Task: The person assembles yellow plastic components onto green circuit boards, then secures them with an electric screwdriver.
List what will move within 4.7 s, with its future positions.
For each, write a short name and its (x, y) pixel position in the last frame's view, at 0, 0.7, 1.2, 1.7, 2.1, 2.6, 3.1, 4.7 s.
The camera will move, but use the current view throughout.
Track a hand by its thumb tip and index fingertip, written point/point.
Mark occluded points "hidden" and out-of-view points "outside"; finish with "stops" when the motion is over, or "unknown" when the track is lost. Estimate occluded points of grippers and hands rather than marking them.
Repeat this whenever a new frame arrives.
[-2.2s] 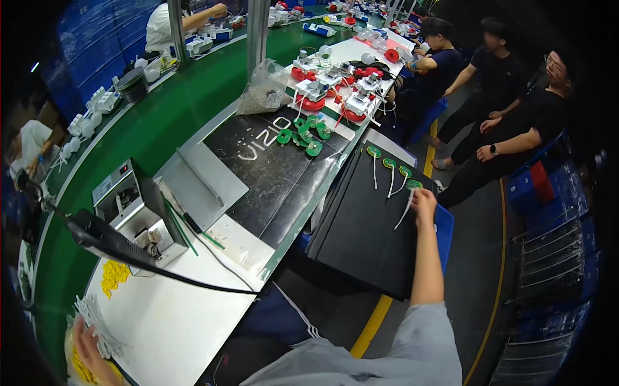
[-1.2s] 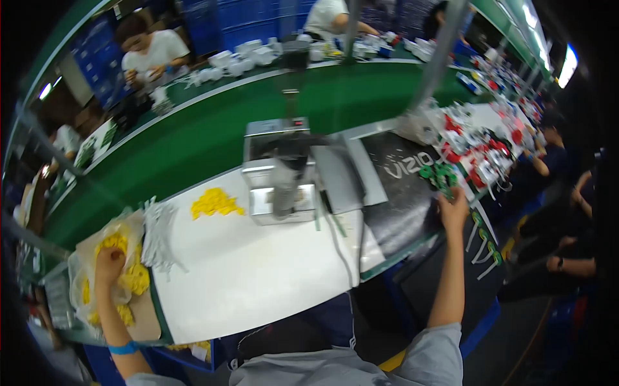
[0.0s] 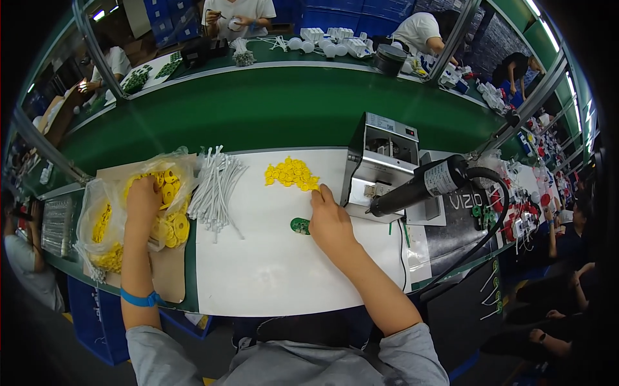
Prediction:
green oval circuit board: (301, 226) (303, 223) (303, 223) (303, 223) (303, 223) (300, 215) (296, 215) (292, 212)
yellow oval plastic cover: hidden (181, 176) (239, 167) (274, 190) (270, 194) (286, 229) (275, 227) (267, 230)
yellow oval plastic cover: hidden hidden (226, 169) (259, 197) (257, 184) (248, 181) stops
small yellow plastic button: (316, 189) hidden hidden hidden (311, 209) (302, 207) (291, 214) (268, 231)
left hand: (154, 191)/(152, 186) (185, 180)/(186, 172) (228, 175)/(234, 165) (274, 198)/(267, 186) (266, 198)/(265, 191) (288, 241)/(287, 225) (275, 239)/(278, 208) (266, 241)/(268, 212)
right hand: (314, 208)/(314, 199) (322, 213)/(319, 208) (324, 214)/(321, 210) (320, 216)/(316, 212) (316, 211)/(312, 205) (304, 212)/(302, 203) (290, 217)/(289, 210) (276, 216)/(278, 207)

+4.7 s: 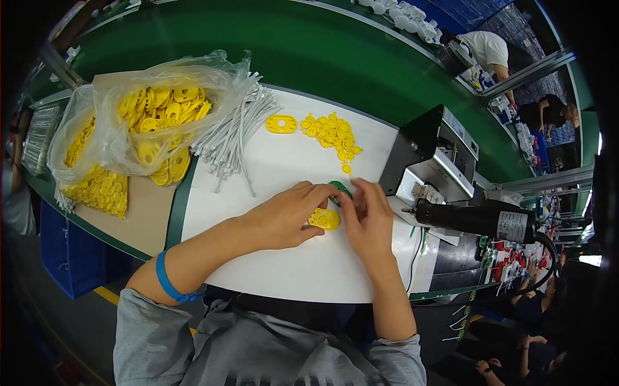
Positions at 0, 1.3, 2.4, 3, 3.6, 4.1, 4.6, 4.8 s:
green oval circuit board: (339, 190) (345, 213) (340, 213) (389, 233) stops
yellow oval plastic cover: (324, 219) (346, 208) hidden hidden hidden hidden hidden hidden
black electric screwdriver: (474, 220) (474, 220) (474, 220) (487, 220) (479, 215) (459, 222) (455, 214) (492, 219)
left hand: (318, 232)/(334, 195) (346, 223)/(347, 202) (356, 234)/(363, 217) (408, 249)/(413, 240) stops
right hand: (339, 201)/(347, 190) (360, 213)/(354, 214) (410, 224)/(415, 220) (532, 238)/(518, 214) (504, 213)/(507, 204) (475, 220)/(483, 211) (468, 222)/(479, 207) (509, 220)/(516, 213)

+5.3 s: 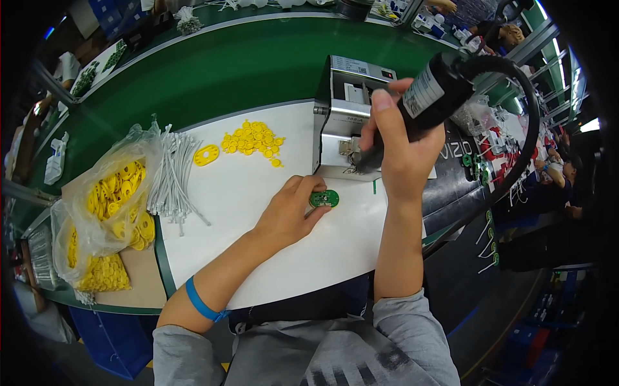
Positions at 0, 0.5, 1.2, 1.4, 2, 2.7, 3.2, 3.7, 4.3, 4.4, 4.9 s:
green oval circuit board: (324, 199) (321, 200) (311, 202) (263, 200) (147, 154) (243, 176) (257, 178) (258, 181) (338, 251) (365, 270) (505, 282)
yellow oval plastic cover: hidden hidden hidden hidden (129, 156) (221, 172) (243, 176) (243, 182) (381, 253) (409, 271) (509, 278)
black electric screwdriver: (414, 109) (365, 150) (376, 150) (411, 141) stops
short white cable: hidden hidden hidden hidden (178, 198) (262, 177) (269, 180) (269, 180) (323, 268) (350, 304) (494, 302)
left hand: (325, 210)/(322, 187) (319, 209)/(311, 182) (304, 217)/(300, 185) (243, 222)/(248, 189) (129, 166)/(120, 147) (233, 195)/(232, 155) (254, 195)/(250, 157) (254, 202)/(253, 159) (368, 260)/(378, 251) (395, 276)/(408, 258) (348, 201)/(334, 170)
right hand: (377, 95)/(388, 88) (317, 149)/(333, 129) (307, 178)/(320, 168) (282, 216)/(303, 220) (152, 218)/(153, 208) (248, 187)/(245, 177) (270, 186)/(271, 184) (269, 187)/(266, 184) (389, 284)/(385, 262) (418, 284)/(414, 270) (513, 281)/(511, 280)

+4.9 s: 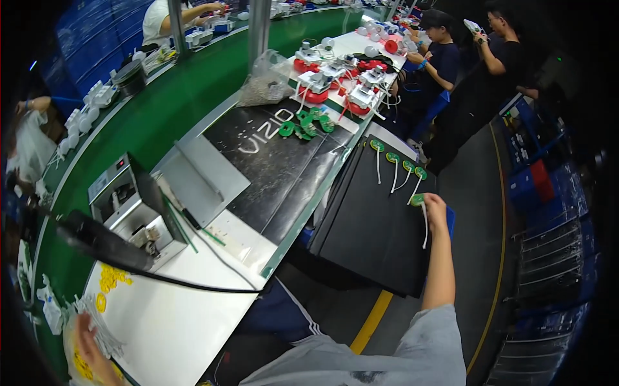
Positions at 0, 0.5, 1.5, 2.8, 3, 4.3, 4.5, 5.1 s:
green oval circuit board: (418, 201) (424, 178) (408, 182) stops
yellow oval plastic cover: (416, 197) (422, 173) hidden hidden hidden hidden hidden hidden
short white cable: (426, 227) (418, 198) (406, 197) stops
green oval circuit board: hidden hidden (197, 173) hidden hidden (101, 355) stops
bunch of green circuit boards: (306, 124) (306, 124) (251, 142) (258, 182) stops
left hand: (84, 332)/(78, 315) (74, 341)/(73, 338) unknown
right hand: (424, 196)/(421, 196) (425, 171)/(427, 173) (187, 187)/(195, 171) (91, 363)/(91, 360) (81, 351)/(80, 345) (88, 345)/(87, 342) stops

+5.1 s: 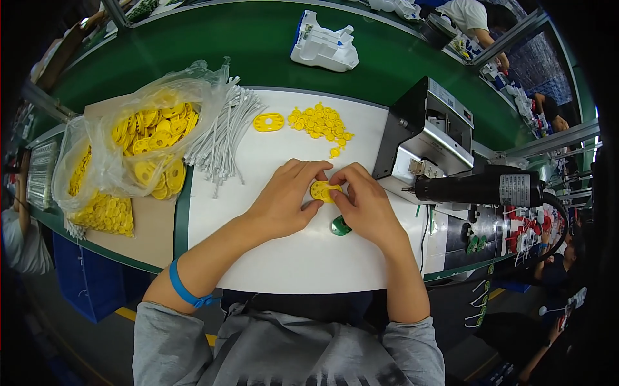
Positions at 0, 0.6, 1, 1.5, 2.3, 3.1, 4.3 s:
green oval circuit board: (340, 226) (352, 213) (366, 207) (357, 209) (379, 214) (372, 213) (415, 216)
yellow oval plastic cover: (325, 191) (327, 190) (326, 191) (345, 207) (379, 207) (376, 206) hidden
left hand: (317, 204)/(330, 167) (316, 202)/(329, 176) (316, 203)/(330, 171) (340, 222)/(357, 187) (369, 221)/(371, 212) (373, 230)/(375, 213) (412, 226)/(415, 216)
right hand: (337, 192)/(340, 185) (354, 214)/(356, 209) (368, 199)/(361, 193) (366, 210)/(364, 201) (390, 210)/(383, 212) (428, 214)/(432, 209) (501, 184)/(504, 173)

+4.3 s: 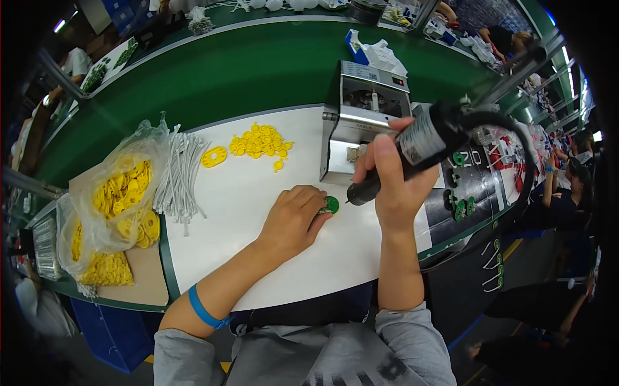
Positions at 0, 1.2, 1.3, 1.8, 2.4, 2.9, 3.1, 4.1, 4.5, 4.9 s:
black electric screwdriver: (406, 154) (442, 141) (434, 114) (387, 156) (349, 166) (388, 169) (403, 171) (437, 159) stops
green oval circuit board: (327, 206) (334, 211) (334, 212) (324, 210) (312, 213) (298, 221) (246, 207) (140, 171) (231, 198) (260, 201)
yellow oval plastic cover: hidden hidden hidden hidden hidden hidden (244, 197) (147, 166) (225, 190) (255, 198)
short white cable: hidden hidden hidden hidden hidden hidden hidden (200, 158) (248, 200) (270, 202)
left hand: (326, 216)/(324, 206) (332, 223)/(332, 210) (330, 223)/(331, 211) (324, 220)/(318, 190) (318, 222)/(307, 199) (300, 232)/(295, 195) (254, 218)/(245, 179) (144, 177)/(142, 154) (235, 209)/(231, 178) (261, 214)/(264, 180)
right hand: (376, 137)/(389, 121) (422, 131)/(426, 112) (408, 93)/(419, 86) (344, 147)/(353, 128) (293, 185)/(303, 161) (314, 189)/(329, 173) (320, 218)/(345, 221) (203, 165)/(201, 152) (254, 208)/(249, 195) (274, 210)/(275, 206)

